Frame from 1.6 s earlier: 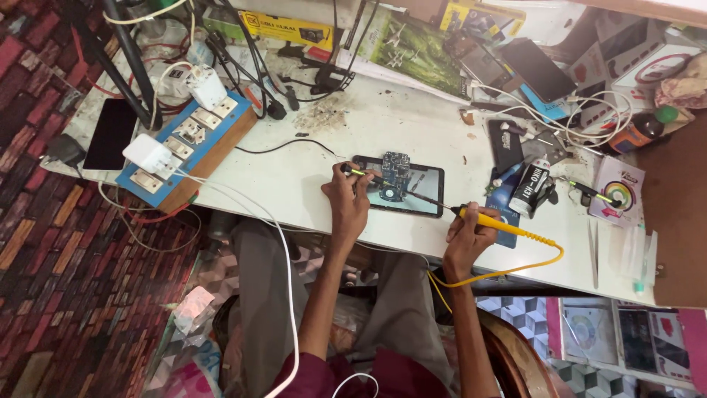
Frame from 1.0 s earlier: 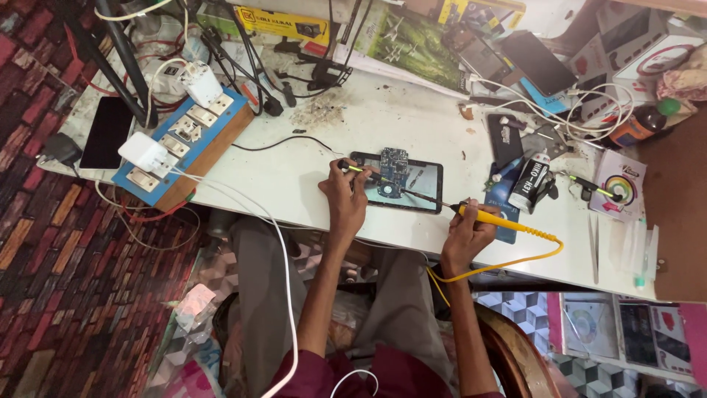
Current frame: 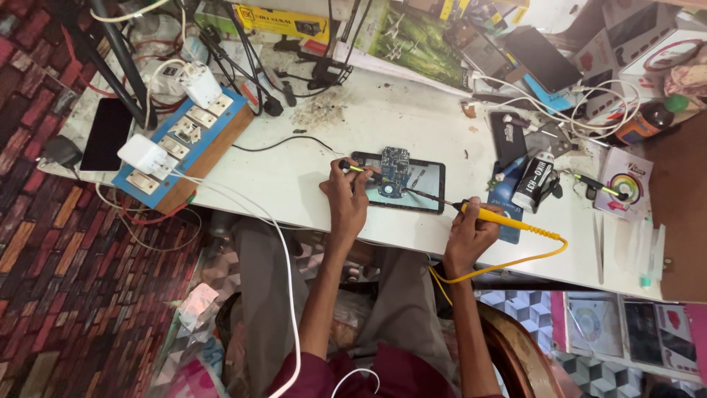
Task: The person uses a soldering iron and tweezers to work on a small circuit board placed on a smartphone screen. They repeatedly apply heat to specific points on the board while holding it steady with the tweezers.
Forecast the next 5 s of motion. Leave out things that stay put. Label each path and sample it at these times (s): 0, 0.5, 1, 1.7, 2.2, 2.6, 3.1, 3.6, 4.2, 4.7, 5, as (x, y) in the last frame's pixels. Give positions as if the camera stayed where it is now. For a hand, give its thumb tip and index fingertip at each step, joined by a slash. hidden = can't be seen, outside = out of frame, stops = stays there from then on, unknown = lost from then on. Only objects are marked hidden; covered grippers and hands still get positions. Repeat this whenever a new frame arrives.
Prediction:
right hand: (477, 198)/(472, 208) (477, 199)/(475, 208) (475, 200)/(472, 209) (477, 199)/(474, 207) (476, 197)/(471, 206) (474, 199)/(470, 208) (475, 197)/(470, 205) (468, 195)/(480, 191) (473, 198)/(481, 204) (476, 196)/(475, 205) (476, 196)/(474, 209)

